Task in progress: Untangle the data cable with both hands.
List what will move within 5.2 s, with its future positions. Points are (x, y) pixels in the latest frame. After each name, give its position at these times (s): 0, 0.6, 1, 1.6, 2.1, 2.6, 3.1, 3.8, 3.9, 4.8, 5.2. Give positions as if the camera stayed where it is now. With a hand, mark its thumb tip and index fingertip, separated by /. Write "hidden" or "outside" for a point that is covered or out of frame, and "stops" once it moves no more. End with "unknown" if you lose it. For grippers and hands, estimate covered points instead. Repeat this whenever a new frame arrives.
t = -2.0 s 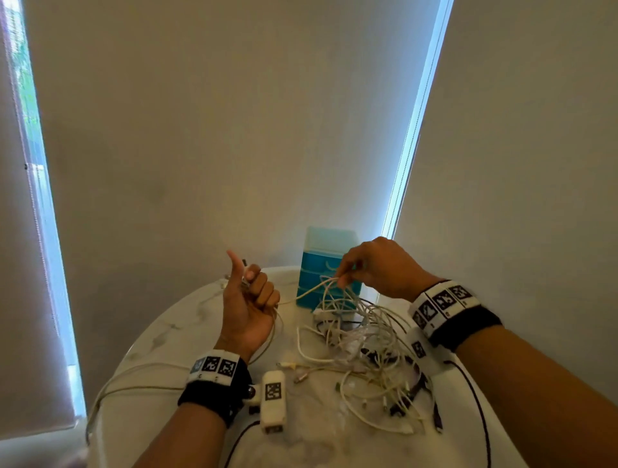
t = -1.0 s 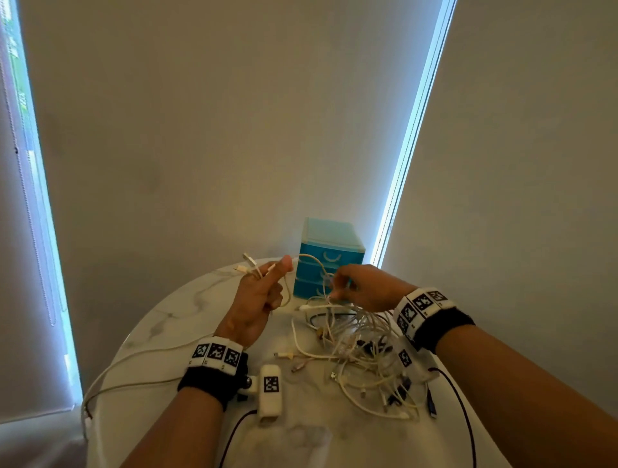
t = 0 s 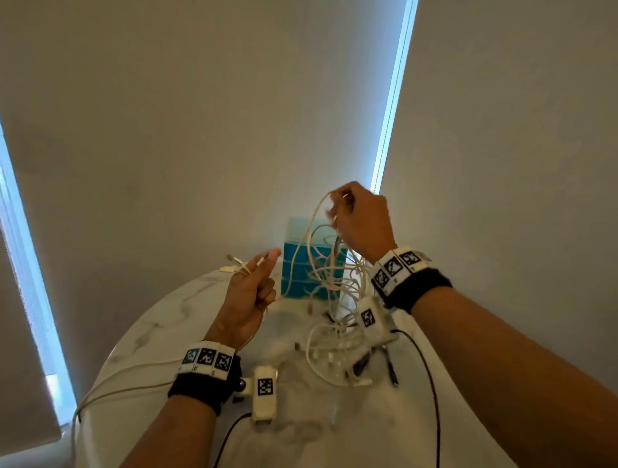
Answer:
tangled pile of data cables: (333, 304) (325, 326) (317, 329) (318, 334) (334, 320) (326, 327) (318, 320) (307, 331) (310, 331) (313, 327) (325, 328)
bunch of white USB cables: (244, 269) (263, 276) (243, 273) (260, 272) (265, 278) (273, 277) (260, 270) (261, 272) (264, 272) (266, 278) (284, 285)
left hand: (272, 258)/(281, 256) (300, 274)/(301, 264) (275, 263)/(281, 257) (295, 263)/(297, 250) (299, 276)/(299, 281) (309, 279)/(310, 285) (296, 283)/(291, 264) (300, 267)/(299, 268) (299, 270)/(298, 271) (294, 283)/(292, 282) (306, 288)/(303, 286)
right hand: (333, 196)/(333, 202) (300, 223)/(297, 222) (323, 310)/(317, 300) (309, 274)/(308, 273) (350, 239)/(347, 246) (324, 248)/(318, 254) (340, 243)/(334, 238) (305, 280)/(310, 264) (303, 271)/(314, 249) (398, 304)/(357, 310) (329, 252)/(328, 245)

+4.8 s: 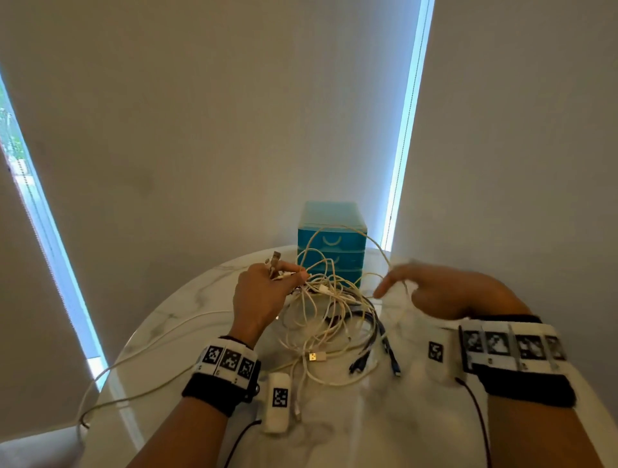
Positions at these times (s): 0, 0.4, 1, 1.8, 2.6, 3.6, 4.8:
tangled pile of data cables: (326, 318) (340, 321) (333, 316) (338, 322) (324, 326) stops
bunch of white USB cables: (274, 266) (294, 274) (276, 263) (266, 258) (180, 200) (258, 194) (325, 273)
left hand: (305, 271)/(303, 271) (318, 276)/(315, 275) (316, 266)/(309, 270) (301, 258)/(298, 257) (214, 176)/(222, 195) (282, 209)/(264, 212) (334, 280)/(325, 272)
right hand: (422, 294)/(374, 301) (338, 236)/(337, 228) (359, 224)/(349, 239) (390, 219)/(372, 223) (498, 173)/(496, 161) (345, 248)/(332, 244) (328, 286)/(333, 264)

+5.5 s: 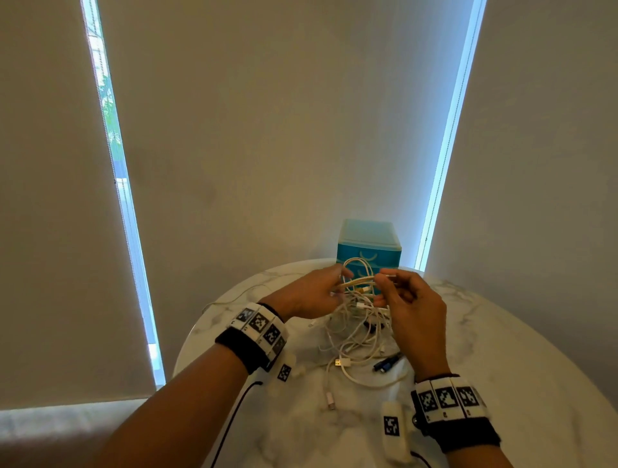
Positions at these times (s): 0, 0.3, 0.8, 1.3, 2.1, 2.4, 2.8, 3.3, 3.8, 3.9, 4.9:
tangled pile of data cables: (359, 328) (359, 328) (359, 328) (359, 328) (359, 328) (371, 331) (377, 327) (364, 322) (365, 310) (364, 314) (360, 319)
bunch of white USB cables: (359, 282) (312, 278) (281, 292) (350, 290) (348, 283) (363, 291) (351, 289) (325, 266) (309, 265) (302, 262) (271, 268)
left hand: (346, 295)/(350, 280) (281, 302)/(267, 318) (203, 315)/(213, 279) (355, 257)/(354, 309) (347, 250)/(353, 286) (372, 263)/(370, 295) (372, 287)/(372, 292) (350, 262)/(347, 273) (332, 257)/(328, 273) (325, 253)/(320, 264) (285, 254)/(290, 261)
right hand: (384, 278)/(386, 274) (387, 263)/(389, 260) (344, 269)/(347, 264) (350, 287)/(354, 284) (365, 356)/(357, 356) (392, 314)/(381, 302) (420, 287)/(427, 281) (382, 312)/(386, 309) (387, 196)/(388, 192) (383, 194)/(386, 199) (367, 288)/(385, 287)

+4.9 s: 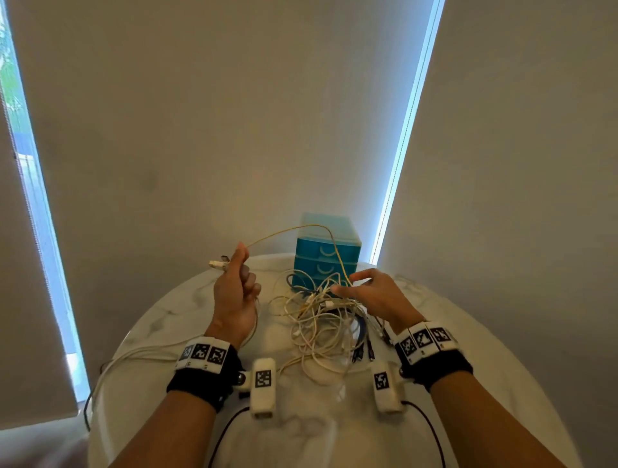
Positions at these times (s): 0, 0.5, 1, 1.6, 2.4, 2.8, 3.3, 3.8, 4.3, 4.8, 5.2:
tangled pile of data cables: (323, 318) (333, 317) (329, 329) (326, 332) (366, 328) (358, 314) (357, 304) (348, 321) (354, 334) (346, 319) (338, 329)
bunch of white USB cables: (225, 264) (242, 263) (300, 275) (266, 264) (308, 285) (297, 280) (293, 272) (283, 272) (306, 294) (261, 273) (231, 266)
left hand: (241, 248)/(247, 256) (259, 246)/(272, 258) (316, 265)/(332, 275) (288, 252)/(305, 251) (329, 282)/(334, 303) (316, 277)/(327, 297) (321, 271)/(325, 257) (306, 265)/(315, 272) (334, 300)/(341, 294) (279, 262)/(285, 282) (259, 258)/(259, 257)
right hand: (331, 285)/(347, 283) (388, 172)/(361, 209) (327, 176)/(312, 190) (316, 294)/(321, 301) (365, 274)/(361, 270) (385, 260)/(373, 257) (372, 250)/(361, 233) (376, 288)/(374, 280) (374, 272)/(366, 290) (440, 204)/(437, 190) (382, 270)/(375, 280)

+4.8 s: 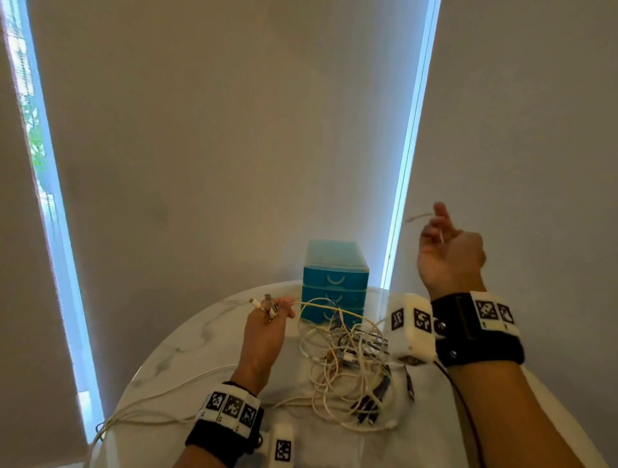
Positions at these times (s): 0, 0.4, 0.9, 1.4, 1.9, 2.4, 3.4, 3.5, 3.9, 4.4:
tangled pile of data cables: (348, 365) (343, 371) (343, 382) (343, 382) (343, 382) (343, 382) (343, 382) (343, 382) (343, 382) (343, 368)
bunch of white USB cables: (267, 308) (236, 302) (208, 307) (235, 300) (275, 305) (294, 320) (304, 311) (311, 320) (274, 304) (280, 309)
left hand: (284, 295)/(291, 316) (264, 292)/(264, 291) (234, 292)/(230, 291) (259, 290)/(259, 287) (305, 304)/(305, 296) (323, 315)/(327, 333) (323, 301)/(330, 317) (330, 306)/(335, 340) (302, 283)/(289, 320) (308, 299)/(294, 328)
right hand: (444, 230)/(440, 216) (390, 300)/(384, 311) (482, 290)/(468, 280) (335, 208)/(317, 215) (310, 324)/(309, 305) (320, 269)/(319, 264) (328, 345)/(332, 333) (330, 337)/(337, 327) (330, 351)/(332, 349) (373, 395)/(361, 376)

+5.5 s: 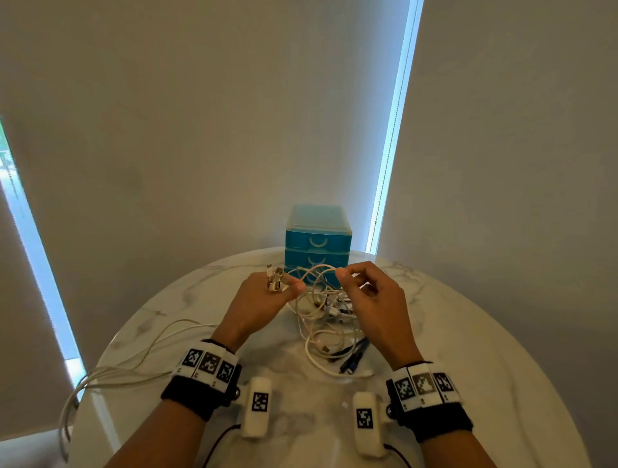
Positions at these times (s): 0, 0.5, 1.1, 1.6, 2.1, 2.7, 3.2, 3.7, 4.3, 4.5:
tangled pile of data cables: (326, 318) (315, 320) (328, 317) (323, 324) (325, 327) (330, 325) (326, 327) (324, 333) (340, 323) (336, 335)
bunch of white USB cables: (276, 279) (269, 269) (267, 269) (286, 293) (273, 265) (211, 257) (214, 255) (278, 271) (280, 268) (295, 279)
left hand: (303, 282)/(303, 286) (298, 264)/(299, 263) (299, 265)/(299, 275) (305, 305)/(302, 321) (274, 240)/(296, 261) (225, 245)/(233, 252) (227, 238)/(235, 247) (310, 269)/(307, 291) (311, 271)/(311, 275) (333, 300)/(332, 282)
right hand: (344, 269)/(344, 274) (324, 275)/(314, 291) (373, 272)/(370, 269) (337, 280)/(316, 274) (349, 266)/(336, 271) (358, 266)/(362, 271) (356, 254)/(353, 258) (339, 263)/(331, 267) (373, 252)/(379, 244) (342, 257)/(347, 252)

